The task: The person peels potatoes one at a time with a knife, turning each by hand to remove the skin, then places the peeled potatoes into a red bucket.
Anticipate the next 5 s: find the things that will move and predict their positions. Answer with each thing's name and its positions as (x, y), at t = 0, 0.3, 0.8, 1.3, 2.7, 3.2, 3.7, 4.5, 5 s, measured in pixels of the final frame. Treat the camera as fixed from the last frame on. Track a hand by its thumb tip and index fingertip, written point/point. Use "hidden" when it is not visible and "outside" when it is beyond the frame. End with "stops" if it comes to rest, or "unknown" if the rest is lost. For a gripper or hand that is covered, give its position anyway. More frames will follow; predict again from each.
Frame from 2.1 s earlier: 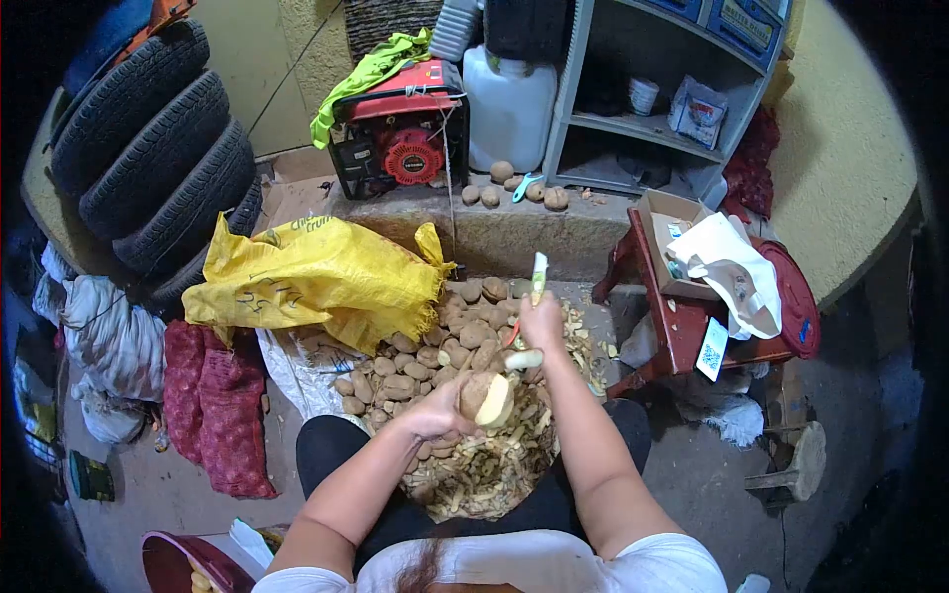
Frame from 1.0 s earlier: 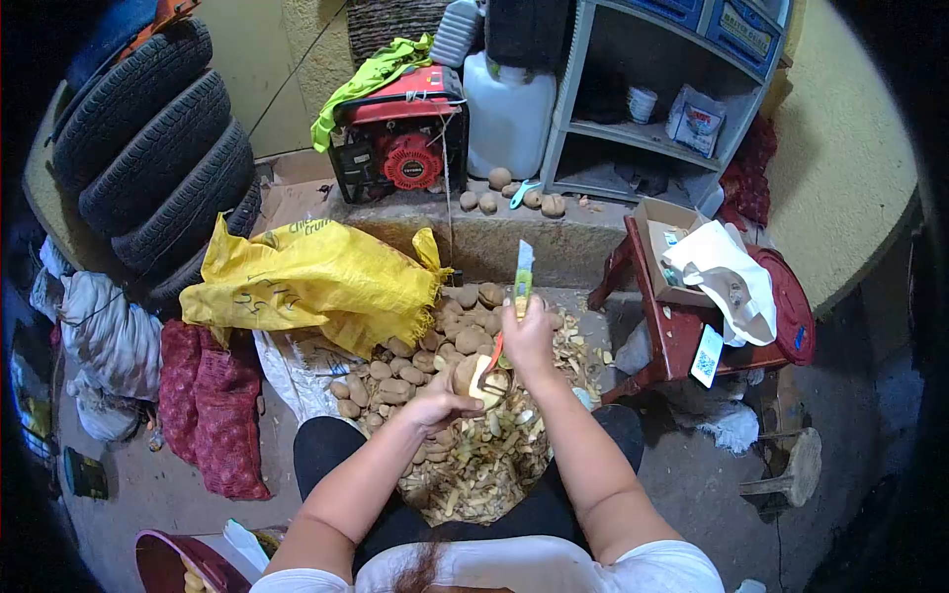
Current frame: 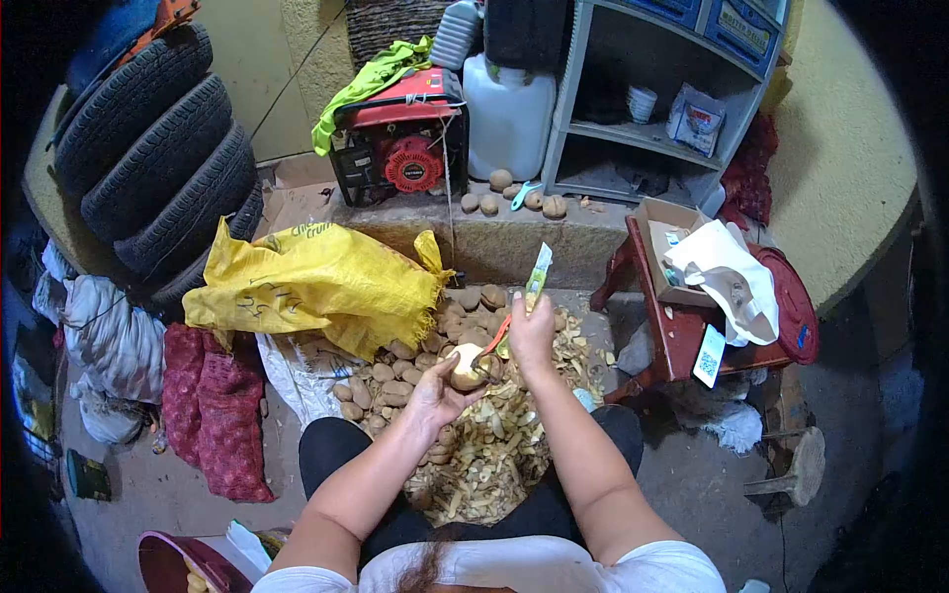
large oval potato: (467, 368) (470, 370) (466, 374) (453, 372) (464, 382) (473, 388) (456, 374) (469, 381) (462, 376)
left hand: (456, 353)/(467, 351) (456, 353)/(473, 355) (450, 348)/(468, 352) (437, 348)/(457, 352) (451, 353)/(471, 361) (467, 361)/(485, 373) (438, 347)/(463, 352) (460, 356)/(476, 362) (451, 355)/(467, 356)

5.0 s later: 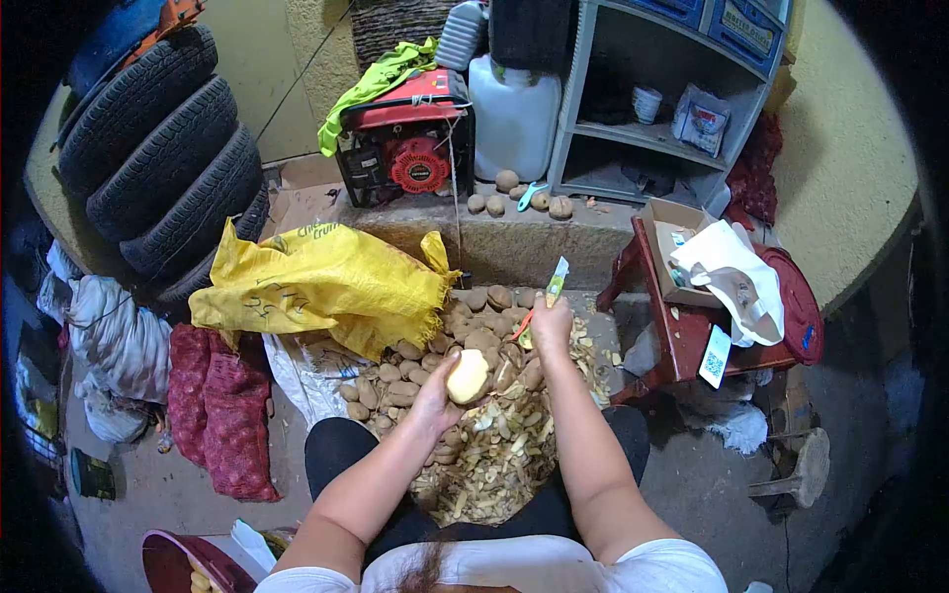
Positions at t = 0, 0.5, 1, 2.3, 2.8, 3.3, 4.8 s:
large oval potato: (469, 377) (475, 385) (461, 368) (483, 389) (485, 388) (470, 369) (478, 385)
green knife and orange peeler: (555, 288) (536, 285) (561, 274) (558, 286) (535, 292) (529, 284) (564, 285)
left hand: (458, 355)/(474, 356) (465, 359)/(474, 359) (445, 346)/(460, 346) (479, 371)/(476, 364) (484, 377)/(480, 367) (460, 352)/(474, 350) (466, 359)/(477, 361)
right hand: (540, 292)/(548, 303) (521, 293)/(527, 305) (546, 287)/(558, 296) (540, 294)/(548, 305) (523, 298)/(530, 307) (513, 297)/(523, 307) (548, 295)/(557, 303)

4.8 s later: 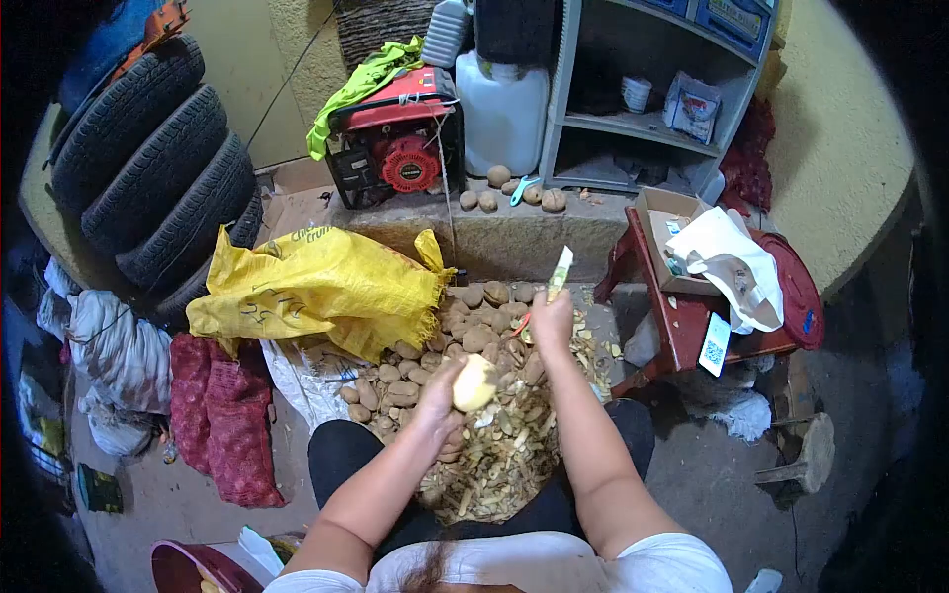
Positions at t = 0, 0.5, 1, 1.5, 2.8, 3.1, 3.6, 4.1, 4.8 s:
green knife and orange peeler: (558, 279) (525, 280) (537, 279) (514, 284) (487, 358) (544, 312) (533, 284) (539, 285) (524, 286)
right hand: (542, 289)/(552, 296) (511, 293)/(520, 300) (523, 290)/(531, 299) (501, 302)/(511, 308) (481, 336)/(473, 351) (548, 295)/(540, 304) (516, 298)/(528, 305) (525, 294)/(534, 305) (510, 301)/(519, 307)

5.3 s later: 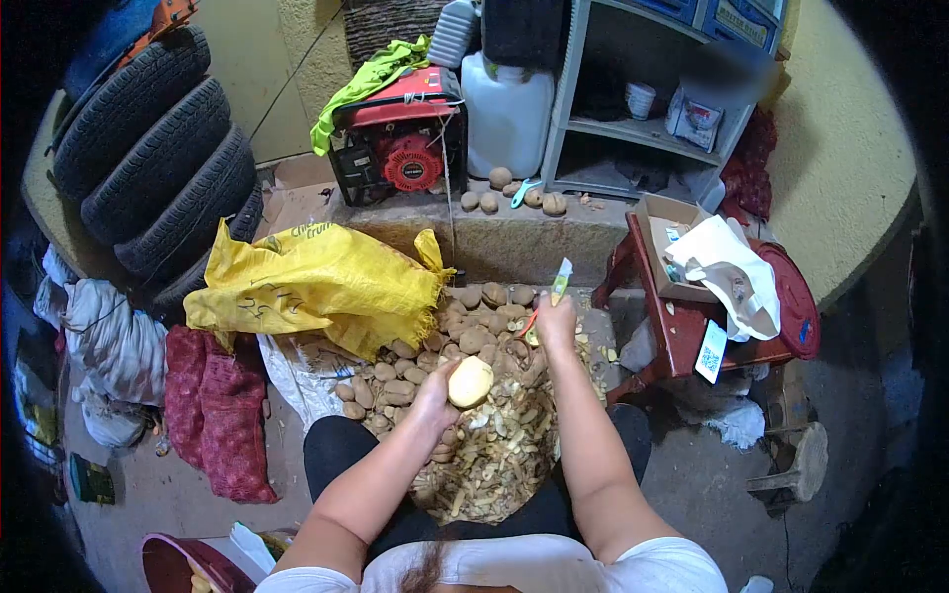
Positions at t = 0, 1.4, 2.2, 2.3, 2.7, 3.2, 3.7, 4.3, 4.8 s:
large oval potato: (470, 381) (469, 378) (475, 382) (476, 384) (478, 378) (484, 388) (477, 378) (478, 385) (486, 392)
green knife and orange peeler: (559, 286) (522, 290) (529, 291) (530, 292) (559, 285) (562, 284) (515, 289) (513, 291) (528, 295)
left hand: (458, 357)/(472, 360) (456, 350)/(474, 358) (466, 360)/(482, 364) (472, 362)/(485, 366) (466, 359)/(482, 363) (475, 362)/(489, 369) (459, 352)/(482, 358) (466, 358)/(488, 367) (479, 367)/(499, 377)
right hand: (545, 291)/(551, 303) (510, 301)/(521, 309) (515, 304)/(526, 312) (517, 303)/(526, 310) (543, 294)/(550, 302) (545, 294)/(554, 303) (500, 308)/(512, 314) (498, 310)/(512, 316) (518, 306)/(527, 315)

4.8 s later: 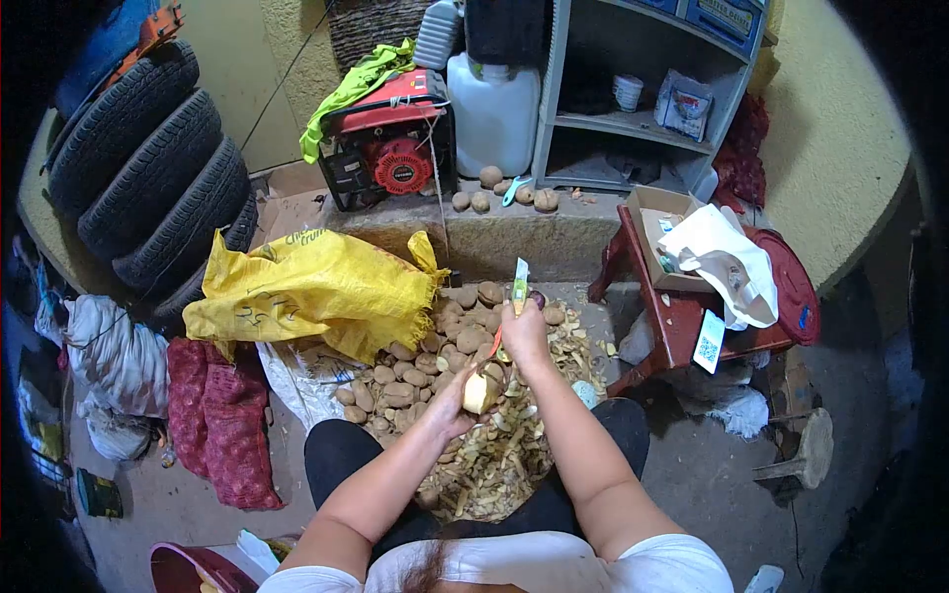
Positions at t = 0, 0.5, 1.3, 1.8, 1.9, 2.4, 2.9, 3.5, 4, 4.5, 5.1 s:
large oval potato: (480, 390) (484, 387) (473, 380) (482, 385) (479, 382) (472, 379) (480, 380) (475, 384) (465, 374) (471, 385) (144, 531)
green knife and orange peeler: (519, 292) (521, 289) (572, 271) (558, 271) (560, 269) (568, 274) (518, 280) (541, 279) (556, 280) (544, 284) (519, 285)
left hand: (472, 365)/(493, 375) (496, 422)/(495, 364) (486, 414)/(481, 362) (487, 410)/(480, 365) (486, 408)/(476, 363) (483, 407)/(477, 364) (489, 400)/(490, 361) (471, 407)/(477, 365) (470, 401)/(466, 359) (473, 405)/(474, 367) (152, 535)/(133, 536)
right hand: (509, 303)/(518, 312) (509, 301)/(520, 308) (559, 279)/(568, 289) (544, 282)/(555, 292) (547, 280)/(557, 288) (551, 282)/(563, 291) (503, 296)/(517, 304) (530, 287)/(536, 297) (540, 287)/(549, 297) (532, 288)/(536, 300) (512, 294)/(521, 300)

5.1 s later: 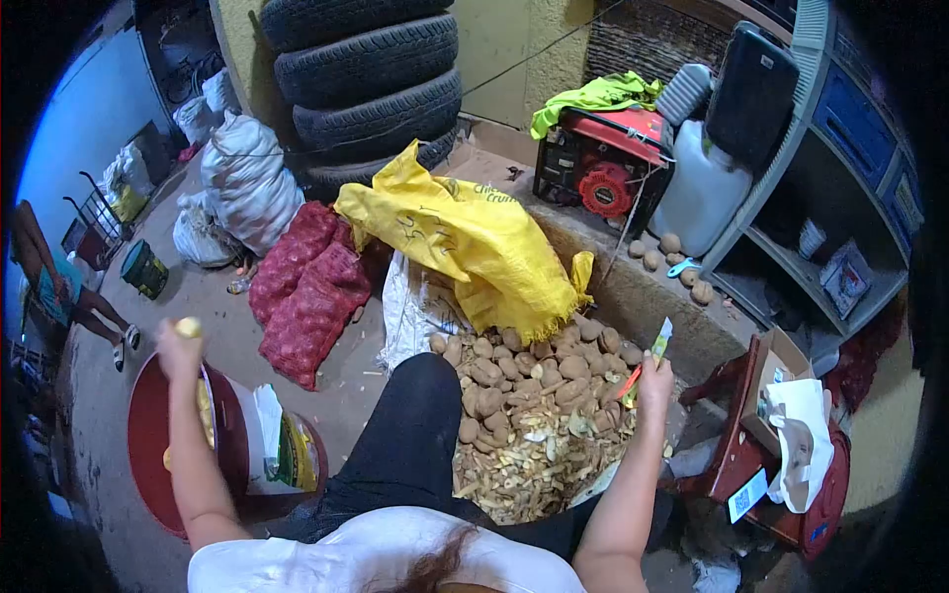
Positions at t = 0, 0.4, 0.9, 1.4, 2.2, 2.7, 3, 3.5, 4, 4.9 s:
green knife and orange peeler: (657, 350) (662, 348) (660, 356) (634, 364) (665, 347) (677, 333) (661, 323) (659, 338) (662, 342) (681, 359)
round brown potato: hidden hidden hidden hidden (580, 351) (587, 359) (586, 368) (587, 388) (578, 396) (583, 384)
left hand: (192, 336)/(171, 324) (283, 261)/(262, 227) (477, 401)/(478, 389) (473, 430)/(471, 419) (581, 329)/(592, 345) (587, 338)/(599, 350) (584, 342)/(593, 355) (596, 363)/(598, 376) (592, 363)/(603, 379) (583, 362)/(595, 373)
right hand: (649, 353)/(650, 362) (650, 358)/(653, 367) (654, 364)/(660, 372) (626, 378)/(638, 385) (654, 350)/(651, 356) (661, 335)/(660, 343) (643, 327)/(646, 337) (645, 342)/(644, 353) (645, 348)/(649, 360) (668, 359)/(665, 369)

